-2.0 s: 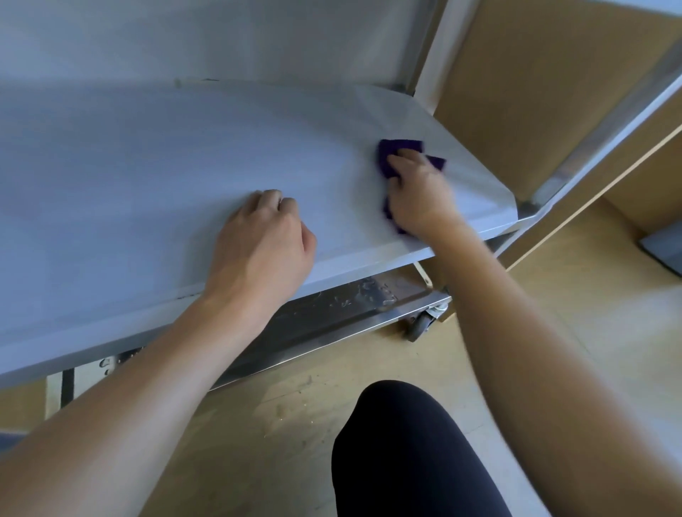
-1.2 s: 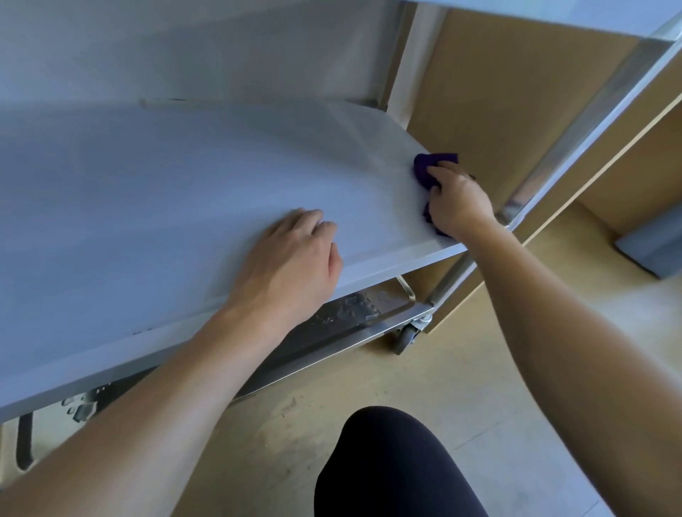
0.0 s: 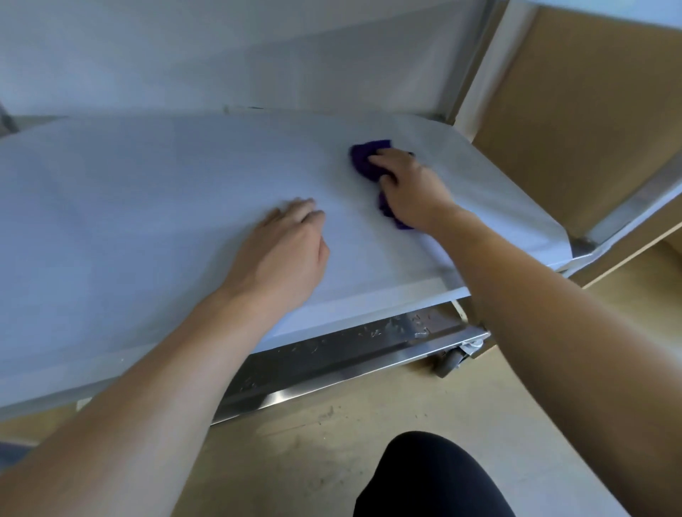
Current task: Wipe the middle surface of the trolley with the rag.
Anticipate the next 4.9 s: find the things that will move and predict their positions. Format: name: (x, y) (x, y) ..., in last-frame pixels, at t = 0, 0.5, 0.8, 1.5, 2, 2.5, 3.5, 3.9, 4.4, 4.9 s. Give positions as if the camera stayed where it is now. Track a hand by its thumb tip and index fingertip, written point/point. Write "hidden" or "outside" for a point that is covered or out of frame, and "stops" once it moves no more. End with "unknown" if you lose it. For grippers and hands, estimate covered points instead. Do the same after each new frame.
purple rag: (375, 168) (303, 157) (382, 152) (436, 137) (324, 123) (391, 139) (424, 145) (476, 188) (440, 196) (329, 170)
left hand: (314, 231)/(315, 212) (316, 235)/(321, 215) (313, 232)/(316, 210) (315, 235)/(320, 211) (314, 239)/(319, 221) (314, 235)/(319, 213) (313, 234)/(319, 209) (313, 237)/(318, 212) (316, 236)/(326, 217) (322, 237)/(338, 223)
right hand: (386, 175)/(372, 155) (316, 165)/(299, 145) (393, 155)/(381, 138) (439, 143)/(434, 124) (330, 133)/(318, 115) (403, 146)/(389, 131) (432, 152)/(419, 136) (487, 196)/(471, 176) (451, 204)/(437, 182) (339, 181)/(323, 158)

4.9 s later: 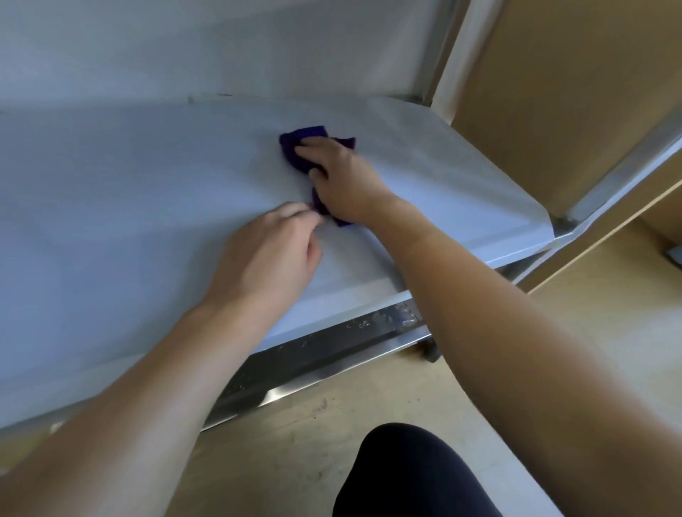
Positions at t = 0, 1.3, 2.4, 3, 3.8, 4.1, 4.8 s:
purple rag: (307, 158) (362, 203) (352, 214) outside (110, 503) outside outside
left hand: (303, 230)/(320, 214) (298, 243)/(298, 240) (292, 248)/(286, 245) outside (56, 498)/(38, 503) (72, 502)/(75, 515) (91, 501)/(69, 516)
right hand: (319, 169)/(300, 145) (380, 216)/(356, 191) (374, 228)/(349, 197) outside (112, 513)/(91, 462) outside/(93, 477) outside/(142, 516)

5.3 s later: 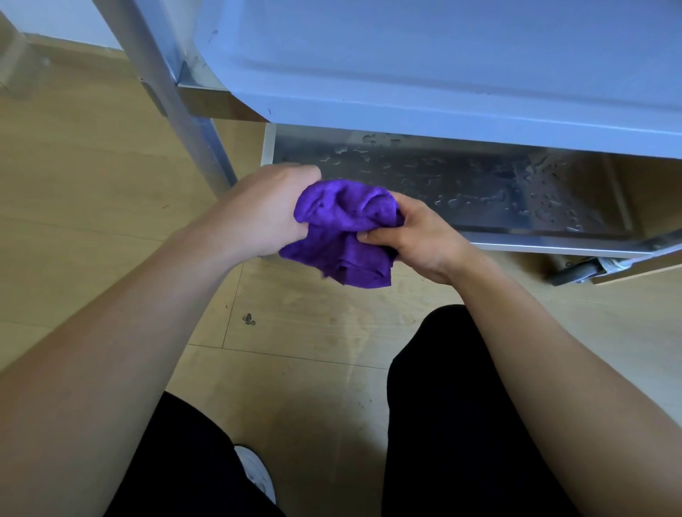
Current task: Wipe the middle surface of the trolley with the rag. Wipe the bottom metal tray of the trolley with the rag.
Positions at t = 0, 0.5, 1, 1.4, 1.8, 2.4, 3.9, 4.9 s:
purple rag: (343, 229) (352, 220) (351, 253) (352, 246) (360, 195) (323, 189) (305, 160) (349, 164)
left hand: (298, 223)/(297, 208) (298, 207)/(324, 199) (343, 228)/(334, 228) (329, 226)/(326, 218) (287, 214)/(282, 206) (285, 232)/(282, 200) (284, 250)/(273, 213) (305, 167)/(289, 159)
right hand: (360, 241)/(351, 205) (377, 220)/(365, 212) (362, 211)/(363, 232) (350, 242)/(369, 236) (364, 188)/(377, 174) (306, 224)/(313, 186) (315, 171)/(307, 153) (358, 176)/(349, 156)

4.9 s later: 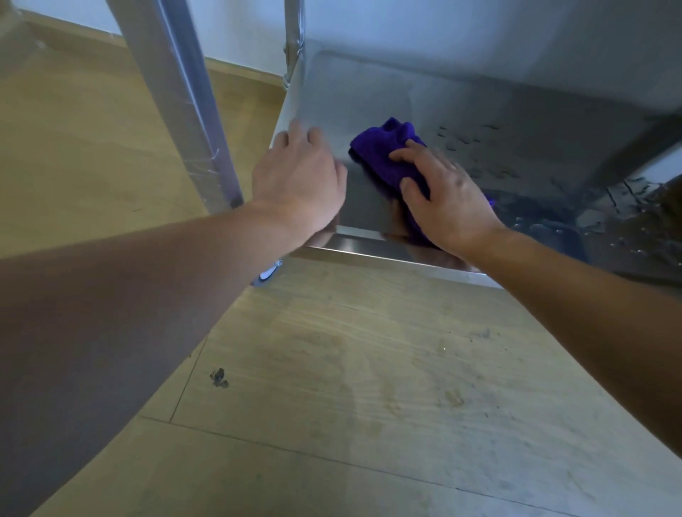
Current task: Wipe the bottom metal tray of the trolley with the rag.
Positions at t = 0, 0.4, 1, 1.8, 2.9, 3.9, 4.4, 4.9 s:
purple rag: (394, 162) (354, 127) (458, 144) (468, 153) (519, 166) (342, 167) (438, 172) (571, 199)
left hand: (332, 156)/(309, 147) (352, 171)/(342, 169) (355, 175)/(342, 176) (415, 195)/(411, 193) (362, 192)/(363, 201) (309, 197)/(311, 175) (421, 207)/(418, 188) (561, 234)/(548, 224)
right hand: (406, 178)/(394, 152) (352, 138)/(342, 114) (454, 154)/(452, 131) (463, 171)/(458, 144) (509, 178)/(516, 152) (343, 194)/(335, 158) (448, 197)/(443, 165) (584, 236)/(579, 200)

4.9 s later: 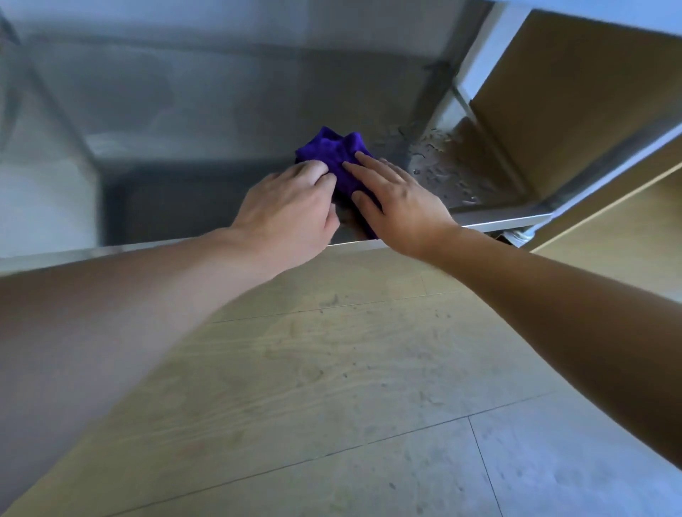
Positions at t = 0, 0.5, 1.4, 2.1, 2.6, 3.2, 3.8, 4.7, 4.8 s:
purple rag: (338, 160) (469, 168) (448, 162) (420, 164) (435, 151) (478, 174) (461, 152) (393, 128) (364, 129)
left hand: (328, 197)/(323, 190) (351, 207)/(354, 180) (349, 209)/(354, 182) (352, 209)/(355, 182) (351, 209)/(355, 183) (351, 210)/(354, 183) (355, 210)/(358, 180) stops
right hand: (356, 192)/(348, 159) (467, 180)/(471, 156) (453, 175)/(450, 152) (427, 184)/(417, 159) (472, 142)/(473, 120) (475, 152)/(469, 141) (438, 140)/(444, 128) (362, 123)/(374, 104) (335, 135)/(340, 109)

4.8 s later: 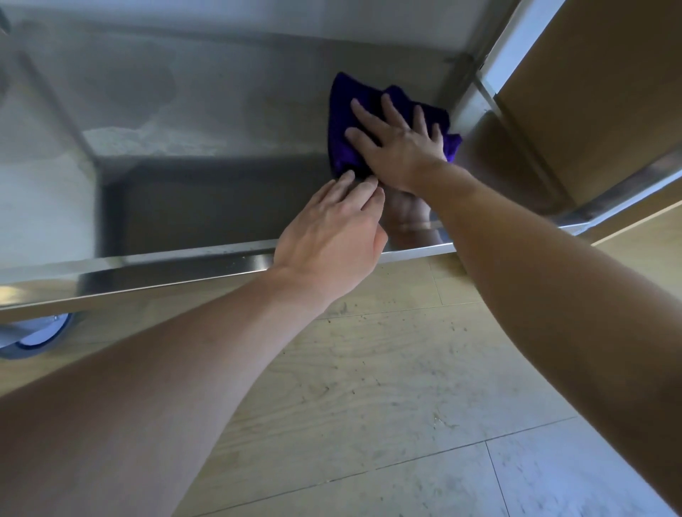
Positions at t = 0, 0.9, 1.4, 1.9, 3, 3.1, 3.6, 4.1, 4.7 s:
purple rag: (382, 126) (313, 107) (423, 114) (389, 167) (482, 135) (478, 130) (378, 139) (502, 164) (393, 158)
left hand: (374, 217)/(377, 184) (303, 213)/(305, 215) (301, 209)/(304, 215) (304, 207)/(306, 213) (305, 207)/(312, 213) (305, 207)/(312, 214) (306, 206)/(308, 214) (310, 210)/(314, 217) (299, 202)/(307, 203)
right hand: (351, 131)/(356, 103) (279, 109)/(288, 82) (399, 112)/(415, 95) (346, 170)/(360, 138) (460, 126)/(469, 112) (453, 122)/(462, 108) (349, 144)/(354, 114) (476, 163)/(486, 141) (355, 153)/(366, 125)

